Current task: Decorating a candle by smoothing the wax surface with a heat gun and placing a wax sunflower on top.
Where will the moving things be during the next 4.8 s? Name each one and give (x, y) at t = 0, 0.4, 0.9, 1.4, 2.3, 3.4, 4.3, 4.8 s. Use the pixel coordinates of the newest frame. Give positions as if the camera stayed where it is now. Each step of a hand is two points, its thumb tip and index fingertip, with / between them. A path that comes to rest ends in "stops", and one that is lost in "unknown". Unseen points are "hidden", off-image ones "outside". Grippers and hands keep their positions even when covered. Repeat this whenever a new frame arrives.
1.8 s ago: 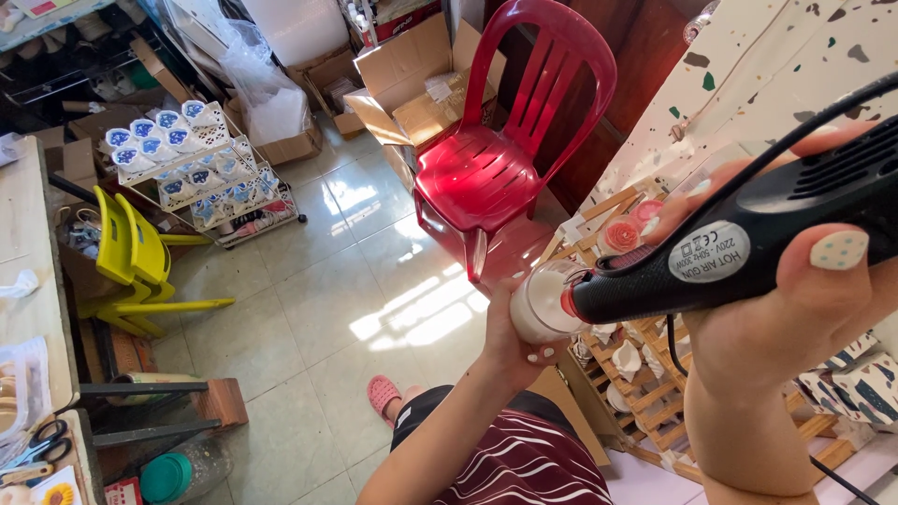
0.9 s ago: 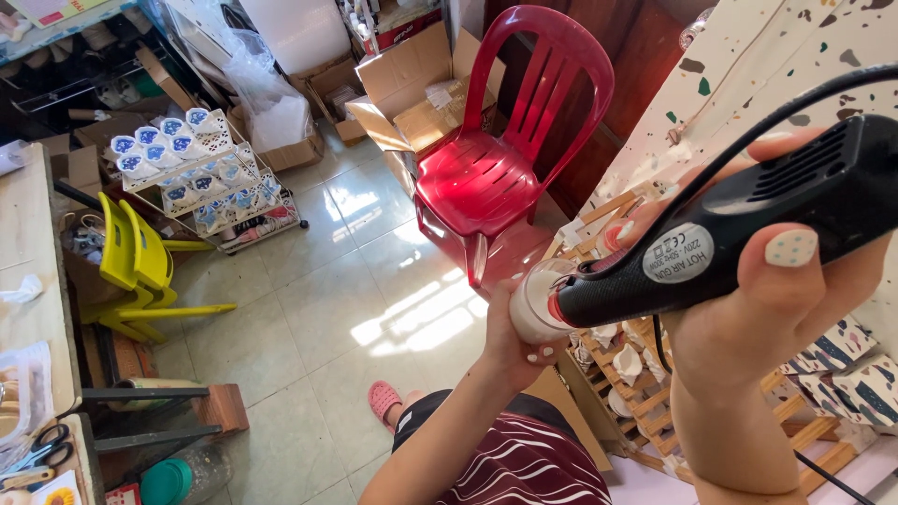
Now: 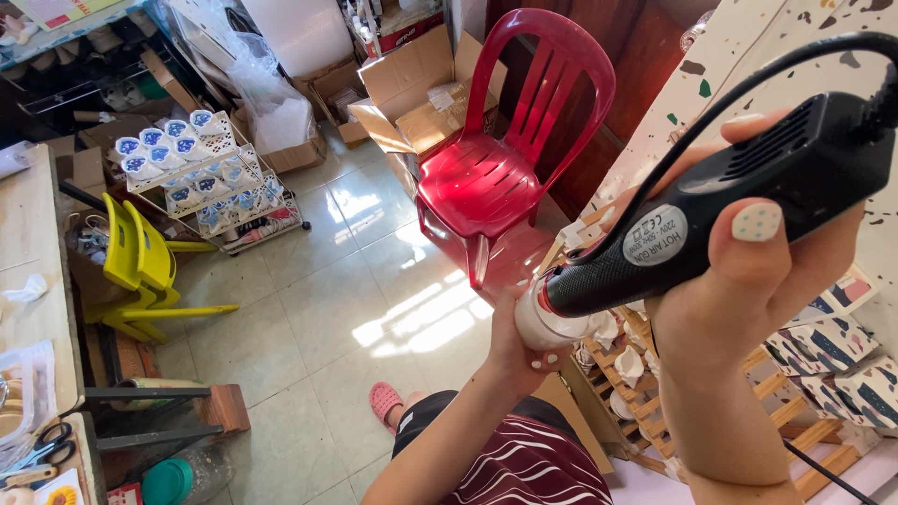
black heat gun: (706, 217) (709, 206) (719, 207) (718, 220) (706, 214) (709, 208) (697, 203) (688, 200)
right hand: (748, 215)/(742, 151) (757, 188)/(751, 140) (762, 198)/(754, 147) (765, 214)/(753, 157) (752, 209)/(760, 146) (756, 198)/(762, 141) (741, 188)/(721, 151) (732, 162)/(714, 134)

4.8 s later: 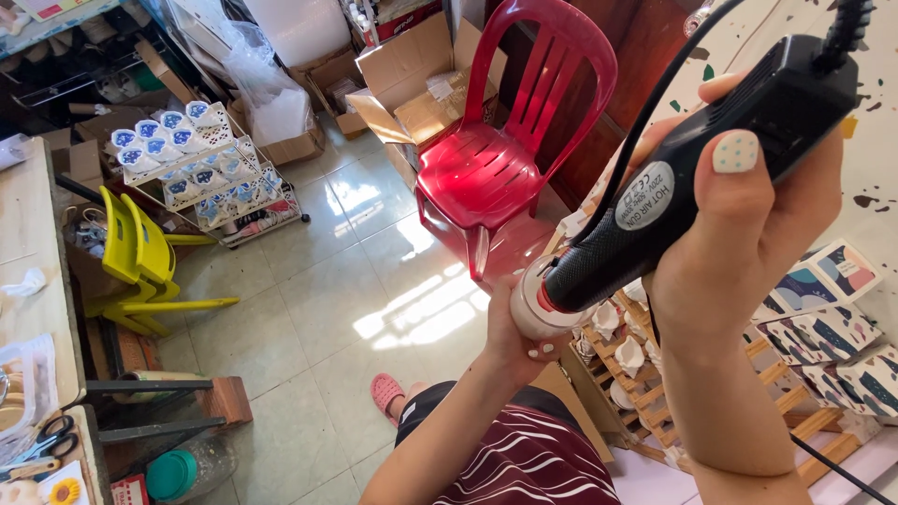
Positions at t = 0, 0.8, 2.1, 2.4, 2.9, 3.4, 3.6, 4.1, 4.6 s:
black heat gun: (688, 182) (691, 183) (709, 176) (710, 175) (707, 183) (708, 183) (713, 181) (715, 178) (722, 175)
right hand: (733, 142)/(715, 115) (738, 148)/(719, 113) (767, 161)/(754, 116) (771, 161)/(763, 112) (762, 170)/(731, 135) (762, 169)/(741, 133) (776, 179)/(755, 129) (791, 181)/(752, 120) (806, 175)/(757, 128)

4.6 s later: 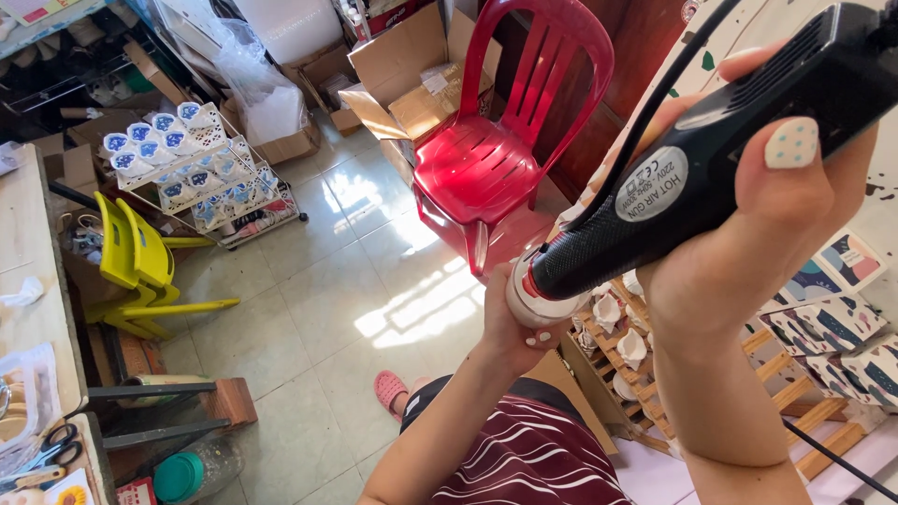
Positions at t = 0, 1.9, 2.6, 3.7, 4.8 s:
white candle in glass: (540, 302) (410, 256) (189, 293) (119, 322) (119, 322)
yellow wax sunflower: (72, 498) (72, 498) (72, 498) outside outside
left hand: (521, 264)/(565, 286) (373, 247)/(410, 244) (175, 334)/(214, 316) outside (51, 365)/(66, 357)
right hand: (783, 160)/(735, 114) (664, 309)/(664, 293) (187, 313)/(166, 274) (137, 303)/(123, 285) (97, 315)/(81, 316)

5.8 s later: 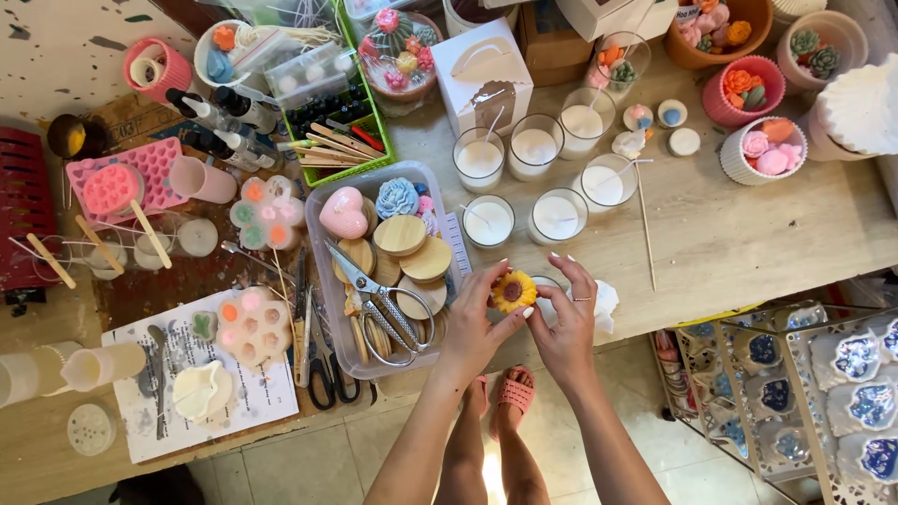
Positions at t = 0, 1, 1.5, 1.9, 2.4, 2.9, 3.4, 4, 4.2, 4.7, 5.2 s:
yellow wax sunflower: (512, 292) (535, 282) (537, 284) (540, 288) (536, 288) (534, 292) (529, 304) (527, 292) stops
left hand: (526, 309)/(505, 264) (538, 300)/(508, 254) (544, 312)/(515, 256) (548, 316)/(517, 255) (545, 316)/(522, 254) (540, 321)/(536, 257) (540, 322)/(538, 266) (532, 325)/(521, 281) (538, 335)/(523, 278) (539, 336)/(522, 278) (533, 330)/(519, 288)
right hand: (528, 306)/(533, 293) (536, 301)/(544, 288) (539, 307)/(545, 284) (545, 308)/(550, 285) (549, 305)/(554, 286) (542, 304)/(540, 287) (540, 305)/(539, 287) (541, 309)/(540, 295) (563, 304)/(551, 286) (543, 301)/(544, 281) (539, 299)/(538, 276)

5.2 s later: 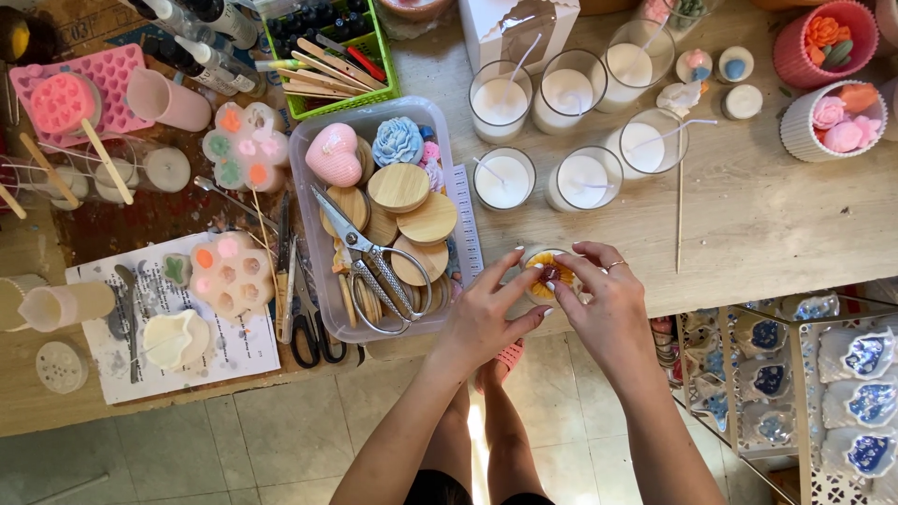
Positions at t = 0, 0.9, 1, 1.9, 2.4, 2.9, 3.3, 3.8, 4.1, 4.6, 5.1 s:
crumpled white tissue: (599, 294) (599, 294) (599, 294) (599, 294) (599, 294) (597, 356) (576, 398) (513, 244) (517, 273) (529, 256) (536, 262)
thin wooden skewer: (681, 199) (681, 199) (681, 199) (681, 199) (681, 199) (681, 199) (681, 199) (689, 180) (701, 221) (598, 306) (592, 308)
left hand: (544, 314)/(533, 266) (549, 324)/(543, 274) (549, 325)/(544, 276) (550, 323)/(543, 276) (555, 330)/(550, 279) (568, 394)/(591, 364) (564, 408)/(573, 391) (510, 274)/(515, 243) (516, 280)/(518, 257) (534, 299)/(551, 284) (527, 296)/(545, 284)
right hand: (555, 281)/(557, 254) (556, 292)/(554, 270) (555, 292)/(553, 274) (555, 292)/(558, 278) (659, 295)/(661, 287) (591, 375)/(601, 371) (586, 391)/(578, 383) (694, 215)/(710, 201) (696, 257)/(698, 252) (628, 329)/(619, 307) (621, 324)/(616, 309)

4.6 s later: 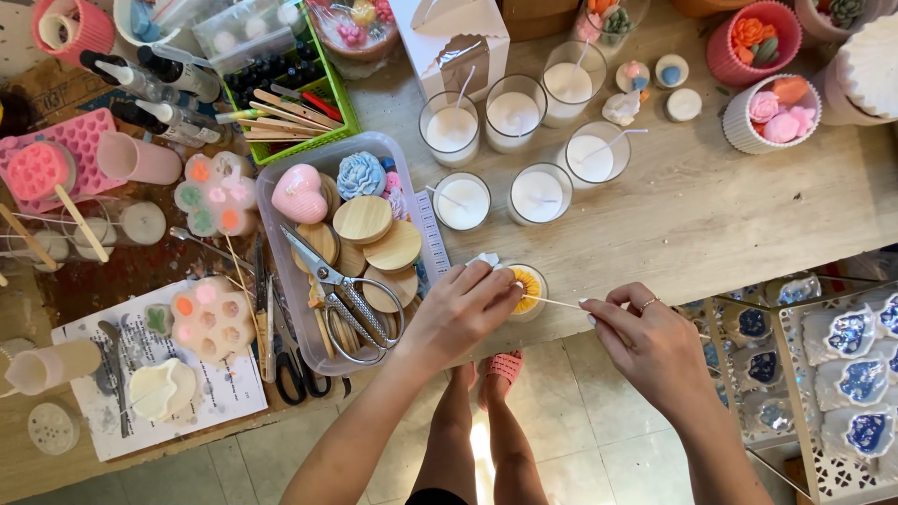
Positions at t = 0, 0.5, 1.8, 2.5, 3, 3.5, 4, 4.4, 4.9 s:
right hand: (597, 325)/(587, 304) (594, 322)/(588, 308) (584, 335)/(586, 325) (578, 327)/(582, 320) (578, 328)/(580, 317) stops

